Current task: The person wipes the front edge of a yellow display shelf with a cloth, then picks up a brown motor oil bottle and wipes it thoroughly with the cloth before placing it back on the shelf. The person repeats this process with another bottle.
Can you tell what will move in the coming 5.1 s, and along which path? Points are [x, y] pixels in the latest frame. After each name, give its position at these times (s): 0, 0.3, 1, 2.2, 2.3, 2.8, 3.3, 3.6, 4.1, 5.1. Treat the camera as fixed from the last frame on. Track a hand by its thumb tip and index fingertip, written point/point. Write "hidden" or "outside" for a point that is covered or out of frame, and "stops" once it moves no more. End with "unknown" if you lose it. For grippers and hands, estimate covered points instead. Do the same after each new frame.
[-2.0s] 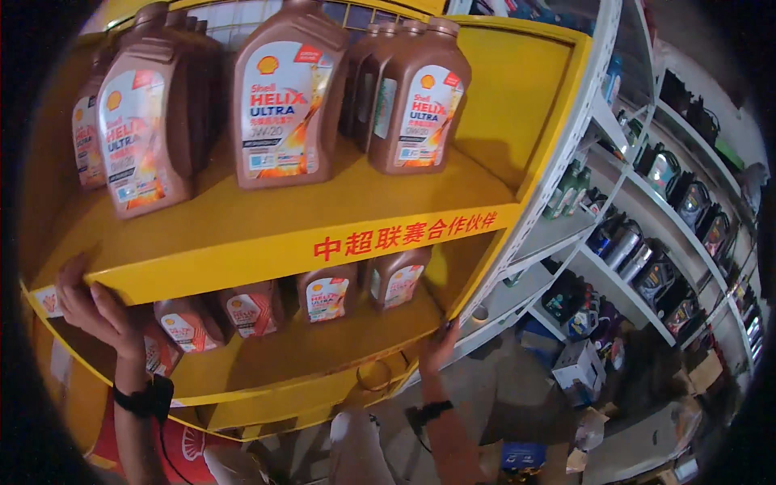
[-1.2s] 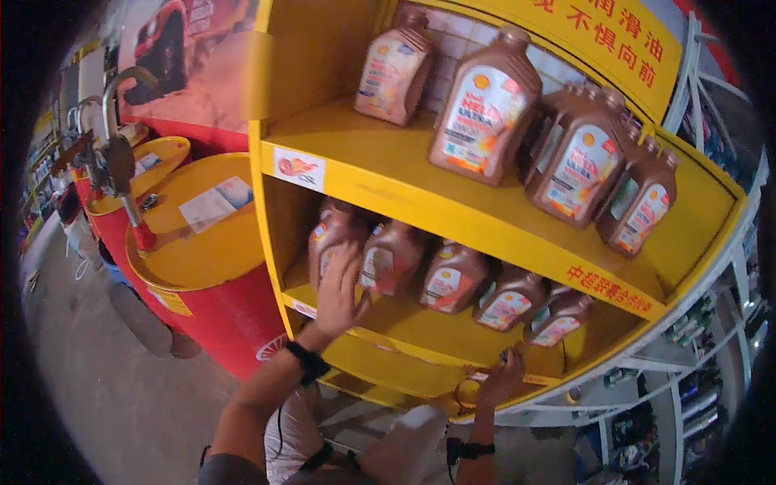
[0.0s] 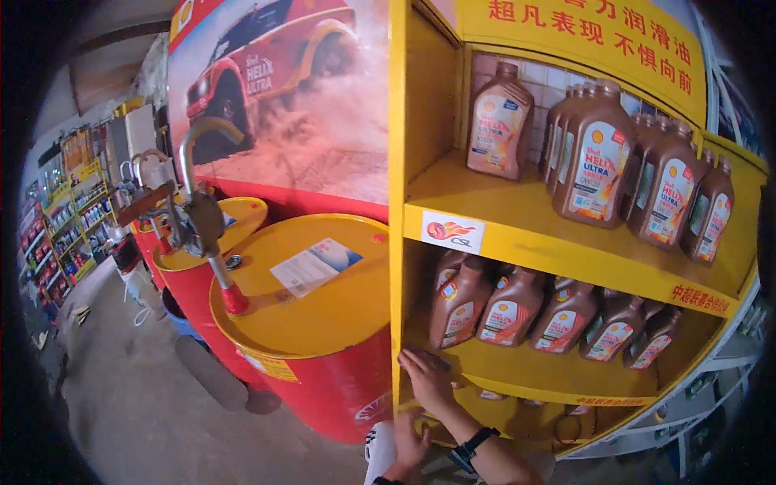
gray cloth: [475, 319] [417, 286] [399, 342] [534, 364] [537, 364] [551, 366] [505, 332] [510, 333] [525, 369] [579, 451]
brown motor oil bottle: [460, 308] [460, 308] [460, 308] [460, 299] [456, 299] [484, 347] [479, 344] [482, 341] [491, 372] [500, 467]
left hand: [427, 427]/[421, 412] [410, 448]/[409, 435] [370, 443]/[372, 434] [457, 328]/[426, 301] [461, 321]/[429, 302] [475, 372]/[462, 339] [479, 373]/[467, 336] [482, 369]/[465, 335] [491, 405]/[463, 372] outside/[460, 454]
right hand: [411, 371]/[402, 354] [421, 290]/[429, 262] [390, 348]/[407, 333] [542, 355]/[541, 350] [556, 351]/[549, 347] [569, 357]/[558, 347] [495, 342]/[488, 330] [505, 344]/[499, 334] [515, 380]/[510, 370] [589, 460]/[583, 451]

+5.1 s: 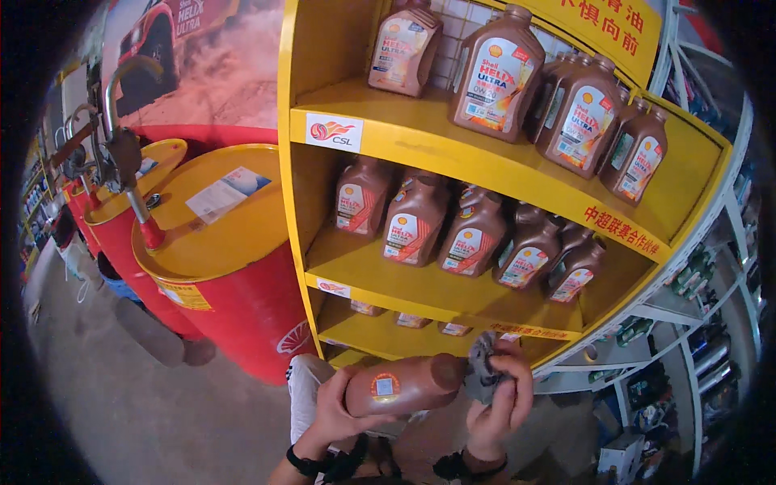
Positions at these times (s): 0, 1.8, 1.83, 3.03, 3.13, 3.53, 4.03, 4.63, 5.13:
gray cloth: [484, 367] [424, 366] [416, 366] [375, 386] [372, 387] [443, 342] [424, 445] [357, 454] [411, 378]
brown motor oil bottle: [404, 386] [446, 424] [445, 421] [402, 335] [390, 331] [391, 362] [379, 365] [361, 365] [377, 351]
left hand: [394, 419]/[367, 374] [422, 440]/[430, 392] [421, 436]/[429, 390] [362, 357]/[369, 339] [348, 349]/[362, 331] [346, 357]/[377, 354] [329, 357]/[369, 352] [350, 366]/[387, 360] [348, 349]/[386, 339]
right hand: [497, 379]/[489, 368] [471, 342]/[428, 380] [471, 343]/[427, 378] [393, 401]/[375, 371] [387, 425]/[365, 400] [447, 345]/[457, 324] [421, 437]/[423, 415] [375, 448]/[372, 435] [414, 361]/[416, 349]

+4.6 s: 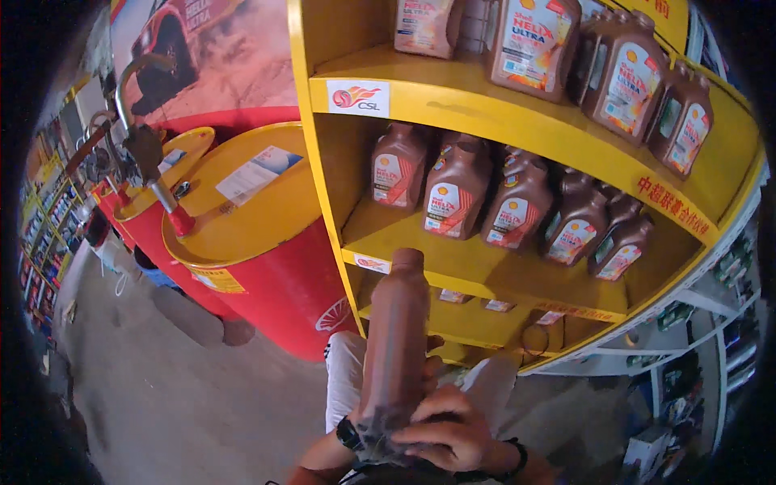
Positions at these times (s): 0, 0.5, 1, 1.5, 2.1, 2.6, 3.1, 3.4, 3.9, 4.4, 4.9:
gray cloth: [386, 444] [448, 362] [400, 385] [506, 347] [474, 335] [438, 321] [410, 441] [416, 414] [487, 372] [532, 289] [540, 281]
brown motor oil bottle: [396, 346] [422, 330] [441, 321] [432, 326] [422, 354] [422, 391] [408, 347] [428, 372] [444, 324] [528, 245] [543, 235]
left hand: [385, 347]/[424, 340] [383, 329]/[424, 318] [397, 316]/[436, 313] [411, 320]/[432, 316] [418, 323]/[433, 312] [415, 351]/[426, 326] [376, 321]/[420, 322] [413, 361]/[428, 332] [431, 330]/[403, 282] [473, 244]/[451, 195] [406, 192]/[386, 176]
right hand: [405, 437]/[402, 425] [452, 343]/[455, 330] [422, 403]/[413, 391] [493, 353]/[512, 328] [460, 375]/[438, 368] [449, 332]/[437, 303] [417, 458]/[389, 445] [426, 426]/[399, 415] [452, 391]/[483, 355] [500, 284]/[532, 270] [508, 274]/[551, 268]

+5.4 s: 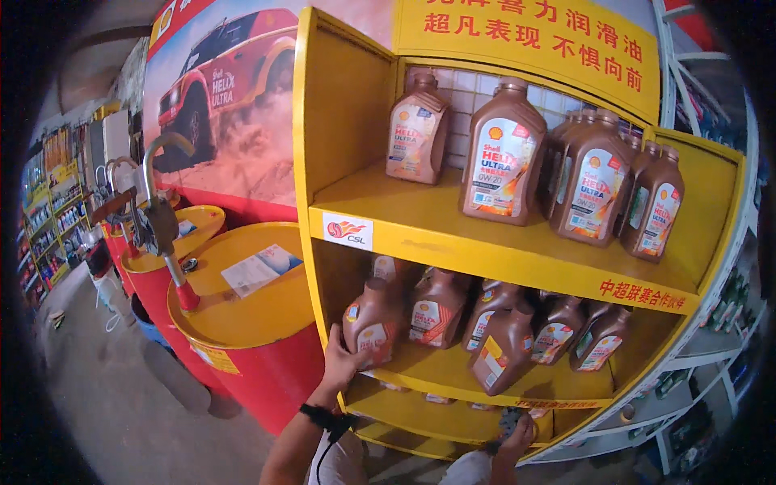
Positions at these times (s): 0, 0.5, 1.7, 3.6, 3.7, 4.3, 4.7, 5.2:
gray cloth: [513, 421] [427, 443] [454, 453] [526, 452] [519, 455] [436, 466] outside [457, 460]
brown motor oil bottle: [373, 325] [396, 444] [382, 450] [413, 429] [414, 431] [432, 449] [419, 433] [415, 426]
left hand: [378, 348]/[353, 325] [396, 479]/[384, 433] [365, 471]/[372, 434] [400, 448]/[392, 426] [405, 454]/[390, 427] [379, 454]/[422, 449] [368, 453]/[409, 447] [418, 474]/[402, 406]
right hand: [518, 414]/[524, 407] [424, 455]/[436, 441] [441, 464]/[444, 441] [496, 464]/[495, 441] [512, 459]/[513, 434] [421, 484]/[447, 437] outside/[377, 460] [432, 484]/[455, 432]

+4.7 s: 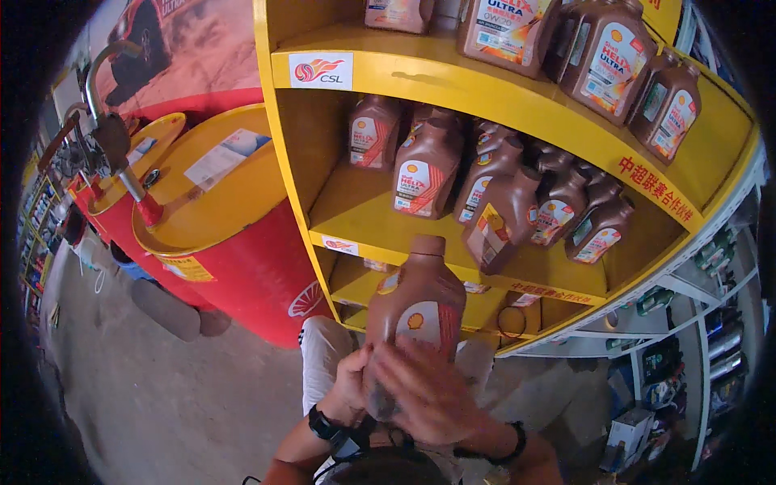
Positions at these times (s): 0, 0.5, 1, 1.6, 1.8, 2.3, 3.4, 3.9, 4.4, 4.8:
gray cloth: [382, 398] [461, 355] [465, 356] [389, 394] [406, 405] [488, 369] [454, 359] [433, 330] [416, 386] [388, 358]
brown motor oil bottle: [415, 321] [422, 314] [414, 338] [407, 332] [399, 330] [416, 349] [409, 332] [395, 349] [380, 316] [388, 318]
left hand: [359, 352]/[401, 338] [421, 377]/[392, 288] [389, 318]/[408, 319] [381, 323]/[418, 330] [371, 313]/[395, 314] [403, 357]/[393, 313] [416, 366]/[377, 315] [389, 337]/[393, 315] [346, 301]/[367, 294] [345, 306]/[386, 301]
right hand: [391, 410]/[371, 362] [436, 388]/[454, 319] [446, 373]/[451, 336] [393, 415]/[376, 396] [420, 409]/[394, 401] [475, 364]/[483, 344] [432, 351]/[441, 338] [423, 341]/[428, 300] [407, 380]/[408, 351] [372, 385]/[371, 359]

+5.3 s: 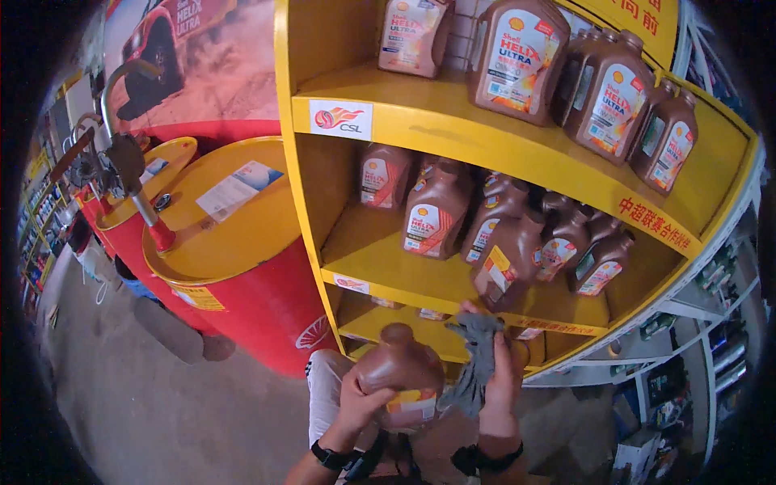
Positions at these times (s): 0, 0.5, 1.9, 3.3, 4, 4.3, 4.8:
gray cloth: [474, 361] [459, 396] [499, 370] [465, 395] [444, 374] [465, 380] [418, 377]
brown motor oil bottle: [403, 378] [420, 406] [484, 245] [474, 250] stops
brown motor oil bottle: [384, 177] [384, 177] [384, 177] [381, 295] [423, 379] [425, 383] [422, 368]
left hand: [395, 394]/[385, 358] [417, 433]/[406, 393] [481, 269]/[456, 241] [377, 315]/[349, 282] [424, 427]/[394, 371] [424, 419]/[396, 364] [399, 390]/[385, 351]
right hand: [496, 333]/[475, 310] [454, 392]/[429, 377] [516, 357]/[505, 350] [500, 377]/[495, 369] [437, 396]/[436, 390] [446, 400]/[444, 389] [414, 415]/[407, 396]

